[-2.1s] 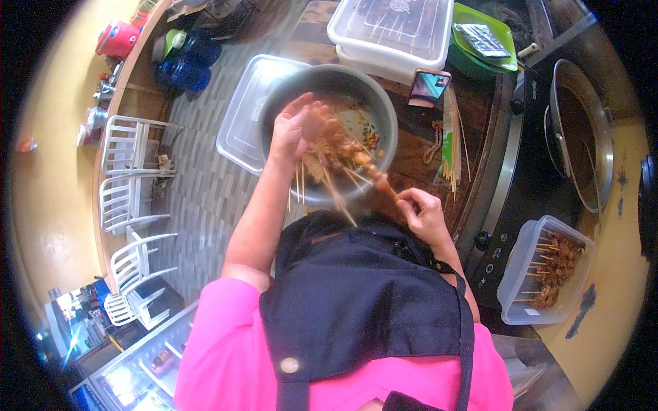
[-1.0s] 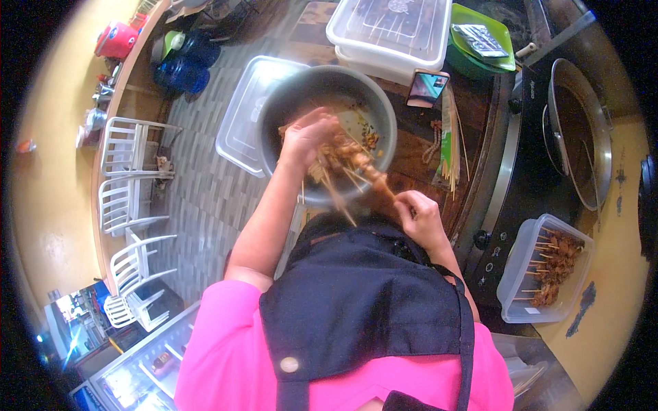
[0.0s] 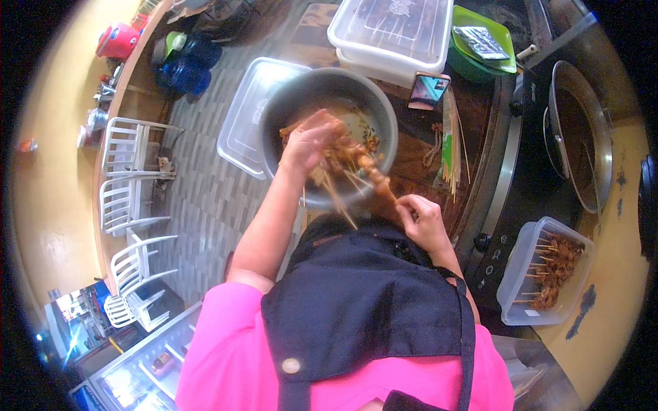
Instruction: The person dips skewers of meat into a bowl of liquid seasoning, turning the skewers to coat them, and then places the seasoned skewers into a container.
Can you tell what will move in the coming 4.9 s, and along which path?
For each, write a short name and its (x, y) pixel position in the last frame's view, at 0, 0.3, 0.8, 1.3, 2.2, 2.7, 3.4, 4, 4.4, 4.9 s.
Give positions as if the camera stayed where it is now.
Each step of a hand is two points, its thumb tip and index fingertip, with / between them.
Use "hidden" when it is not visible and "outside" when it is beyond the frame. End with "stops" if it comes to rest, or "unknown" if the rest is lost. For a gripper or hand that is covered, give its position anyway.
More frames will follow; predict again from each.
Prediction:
left hand: (326, 123)/(324, 112) (328, 125)/(323, 112) (326, 132)/(332, 116) (316, 112)/(322, 105) (328, 122)/(339, 112) (325, 111)/(336, 103) (320, 114)/(325, 106) (319, 114)/(327, 109) (318, 115)/(324, 106) (328, 111)/(331, 105)
right hand: (400, 207)/(402, 203) (402, 209)/(403, 204) (400, 208)/(402, 203) (402, 206)/(403, 201) (414, 208)/(414, 204) (403, 207)/(404, 202) (403, 206)/(404, 201) (396, 202)/(398, 199) (392, 203)/(394, 200) (389, 206)/(392, 202)

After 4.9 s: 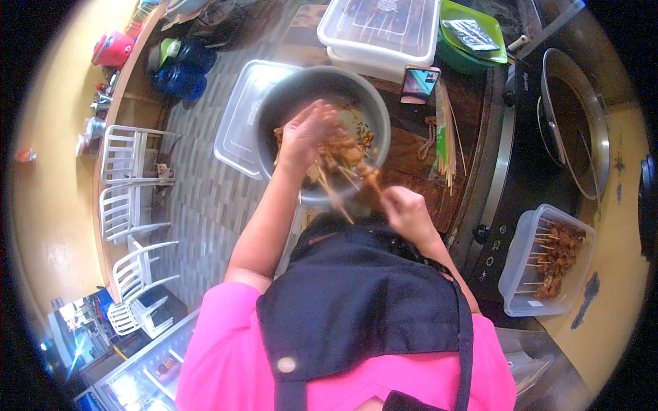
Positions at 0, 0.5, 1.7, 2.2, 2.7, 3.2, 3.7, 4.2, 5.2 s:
bamboo skewer of marinated meat: (354, 157) (356, 155) (572, 273) (561, 259) (559, 261) hidden hidden hidden hidden
left hand: (320, 108)/(323, 103) (318, 104)/(328, 101) (330, 92)/(346, 95) (315, 98)/(330, 100) (306, 103)/(323, 104) (302, 106)/(304, 102) (311, 123)/(312, 118) (306, 126)/(303, 119) (299, 122)/(300, 116)
right hand: (385, 200)/(387, 196) (387, 198)/(389, 195) (543, 273)/(539, 275) (550, 244)/(546, 247) (548, 258)/(544, 259) (521, 210)/(524, 217) (354, 146)/(355, 149) (354, 158)/(355, 160) (357, 157)/(359, 156)

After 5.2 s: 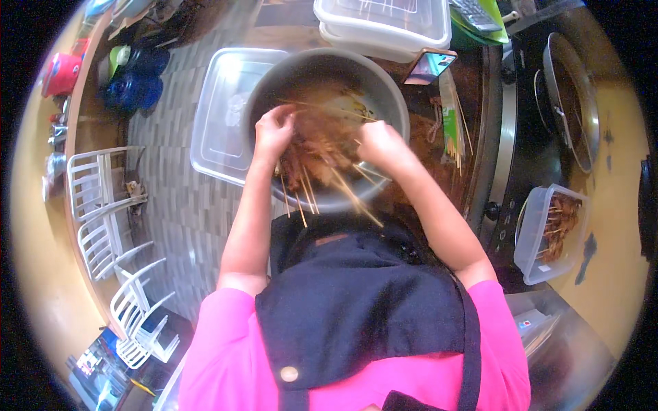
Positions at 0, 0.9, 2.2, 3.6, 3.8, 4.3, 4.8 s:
bamboo skewer of marinated meat: (322, 123) (332, 131) (337, 135) (337, 136) (338, 135) (339, 132) (377, 121)
left hand: (292, 115)/(291, 107) (336, 122)/(344, 122) (312, 99)/(327, 99) (287, 80)/(302, 82) (295, 87)/(306, 90) (306, 90)/(320, 92) (339, 120)/(331, 114)
right hand: (366, 147)/(367, 146) (369, 179)/(368, 175) (368, 179)/(368, 175) (372, 184)/(372, 180) (372, 184)/(372, 181) (375, 177)/(374, 173) (411, 166)/(411, 162)

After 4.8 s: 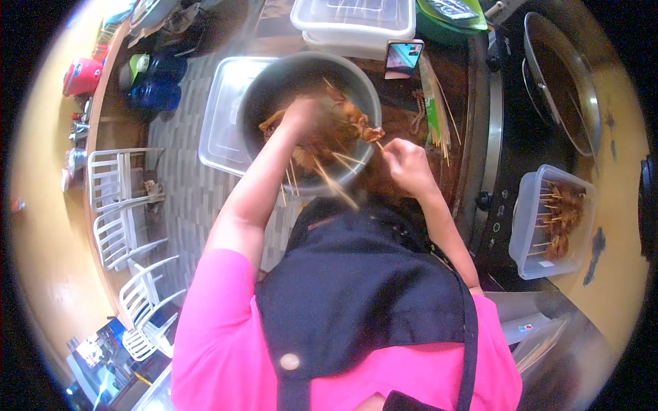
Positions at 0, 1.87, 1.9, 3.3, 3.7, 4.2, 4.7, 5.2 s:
bamboo skewer of marinated meat: (353, 113) (319, 100) (318, 100) (314, 139) (314, 118) (309, 130) (301, 126) (327, 138)
left hand: (324, 116)/(318, 112) (292, 108)/(301, 99) (291, 108)/(301, 99) (256, 98)/(272, 97) (261, 102)/(269, 98) (276, 126)/(276, 116) (279, 127)/(277, 114) (279, 108)/(277, 99)
right hand: (387, 153)/(388, 150) (375, 109)/(373, 105) (372, 110)/(371, 107) (364, 171)/(365, 169) (376, 129)/(377, 129) (341, 145)/(342, 144) (339, 139)/(341, 136) (373, 168)/(375, 167)

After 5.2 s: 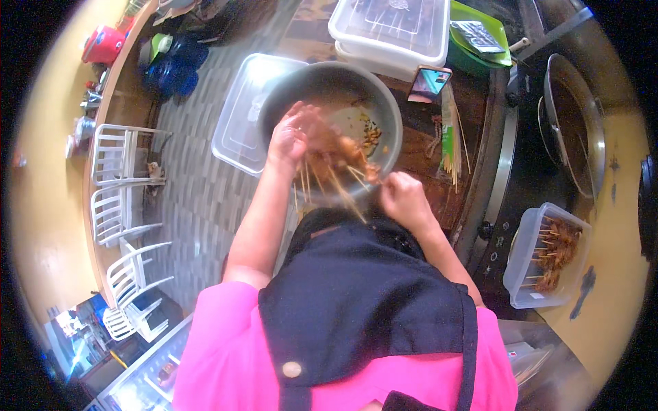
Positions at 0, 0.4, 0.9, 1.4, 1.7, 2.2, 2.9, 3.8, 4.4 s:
left hand: (302, 113)/(302, 103) (309, 108)/(304, 100) (310, 107)/(304, 98) (310, 103)/(315, 103) (297, 101)/(309, 98) (314, 102)/(314, 101) (308, 101)/(317, 99) (320, 104)/(334, 98) (324, 110)/(328, 103)

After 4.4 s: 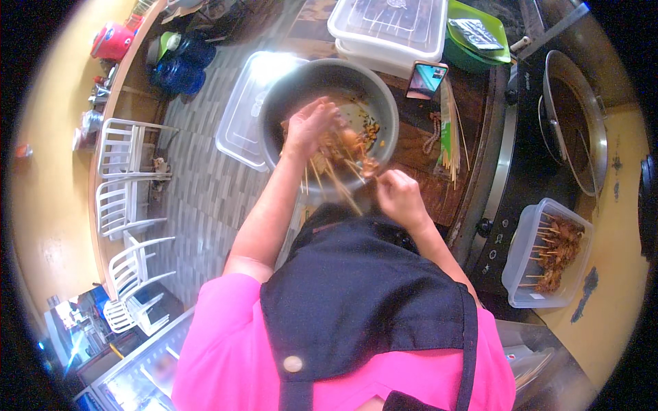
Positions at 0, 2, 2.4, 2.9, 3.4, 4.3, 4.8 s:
bamboo skewer of marinated meat: (351, 142) (353, 148) (353, 150) (355, 152) (358, 154) (359, 146) (358, 148)
left hand: (323, 105)/(328, 99) (312, 111)/(313, 98) (305, 99)/(315, 92) (312, 111)/(317, 93) (313, 103)/(320, 90) (310, 86)/(327, 90) (325, 100)/(324, 94)

